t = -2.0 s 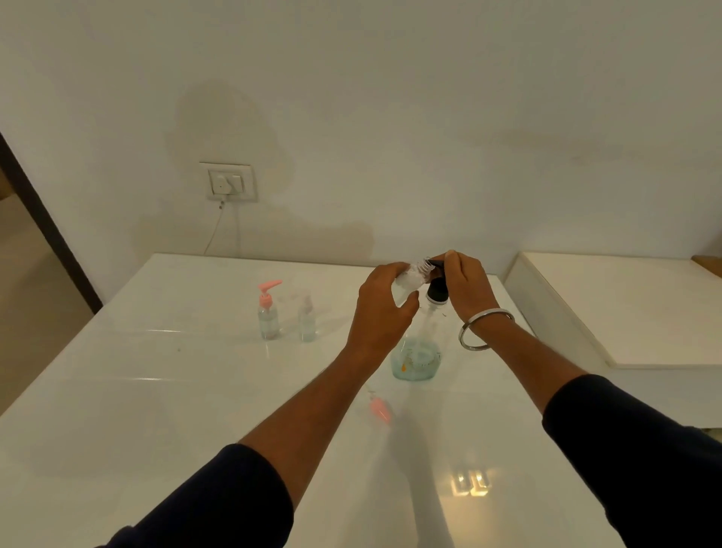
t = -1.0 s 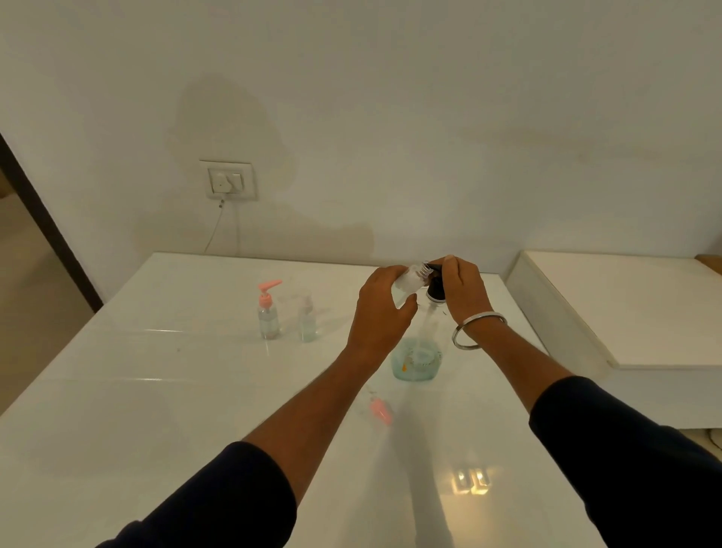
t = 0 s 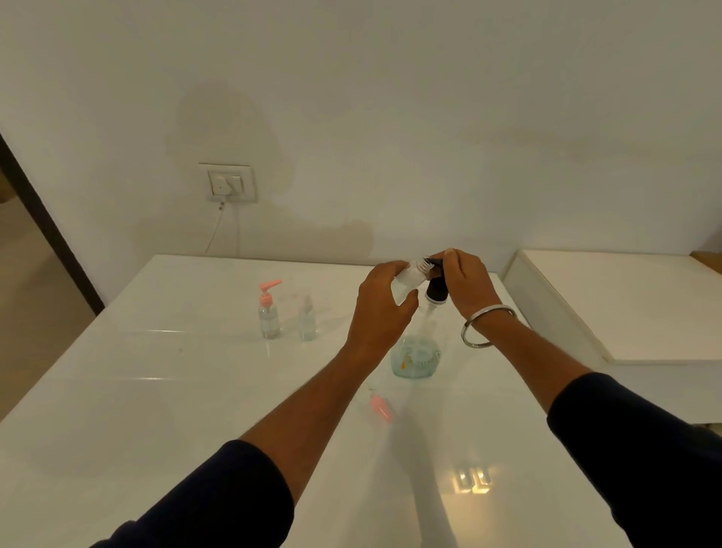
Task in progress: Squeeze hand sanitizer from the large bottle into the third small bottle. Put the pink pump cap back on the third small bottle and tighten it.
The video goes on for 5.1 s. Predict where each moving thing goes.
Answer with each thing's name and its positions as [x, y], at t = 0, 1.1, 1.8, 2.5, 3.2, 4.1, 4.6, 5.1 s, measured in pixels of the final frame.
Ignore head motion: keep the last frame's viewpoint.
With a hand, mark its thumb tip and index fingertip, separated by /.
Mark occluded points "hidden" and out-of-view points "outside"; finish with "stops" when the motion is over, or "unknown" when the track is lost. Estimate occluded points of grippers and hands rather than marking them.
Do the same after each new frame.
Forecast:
small clear plastic bottle: [411, 277] [409, 280] [407, 278] [410, 276] [380, 324] [319, 411] [320, 405] [319, 403]
pink pump cap with tube: [381, 408] [381, 408] [381, 408] [381, 408] [381, 408] [378, 405] [380, 400] [388, 379]
left hand: [416, 288]/[410, 263] [414, 291]/[407, 268] [413, 289]/[408, 268] [417, 291]/[409, 268] [394, 335]/[380, 312] [331, 417]/[318, 400] [333, 413]/[319, 392] [331, 410]/[318, 392]
right hand: [449, 251]/[427, 260] [447, 259]/[426, 267] [445, 258]/[425, 267] [441, 248]/[423, 264] [451, 328]/[448, 307] [376, 404]/[384, 391] [373, 399]/[377, 389] [382, 383]/[378, 372]

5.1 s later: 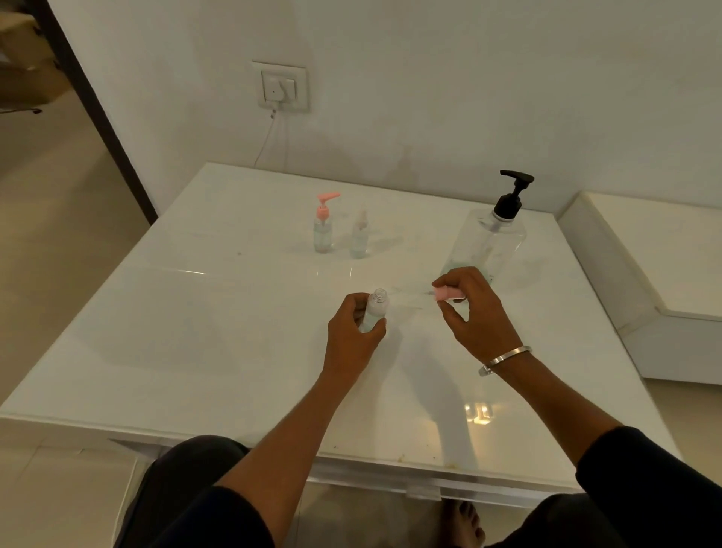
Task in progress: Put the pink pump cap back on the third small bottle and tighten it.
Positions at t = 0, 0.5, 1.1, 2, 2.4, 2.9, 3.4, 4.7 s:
pink pump cap with tube: [447, 294] [436, 282] [417, 275] [381, 287] stops
right hand: [440, 298]/[437, 287] [434, 284]/[428, 275] [427, 279]/[408, 269] [376, 288]/[375, 282] [369, 292]/[388, 284] [372, 295]/[385, 286] [373, 293]/[382, 285] [367, 298]/[386, 289]

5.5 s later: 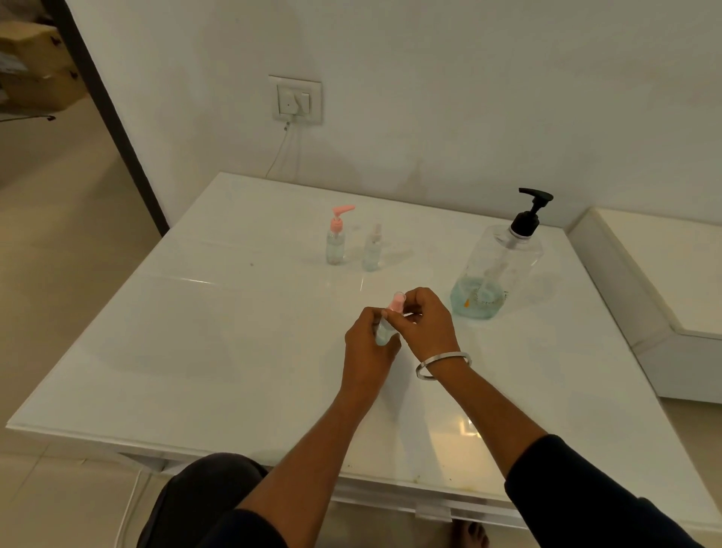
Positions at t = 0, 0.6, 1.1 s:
small clear plastic bottle: [387, 328] [394, 307] [410, 255]
pink pump cap with tube: [397, 303] [403, 280] [417, 234]
left hand: [400, 330]/[392, 321] [401, 308]/[396, 294] [407, 292]/[397, 268]
right hand: [387, 304]/[400, 304] [389, 300]/[400, 281] [404, 256]/[415, 244]

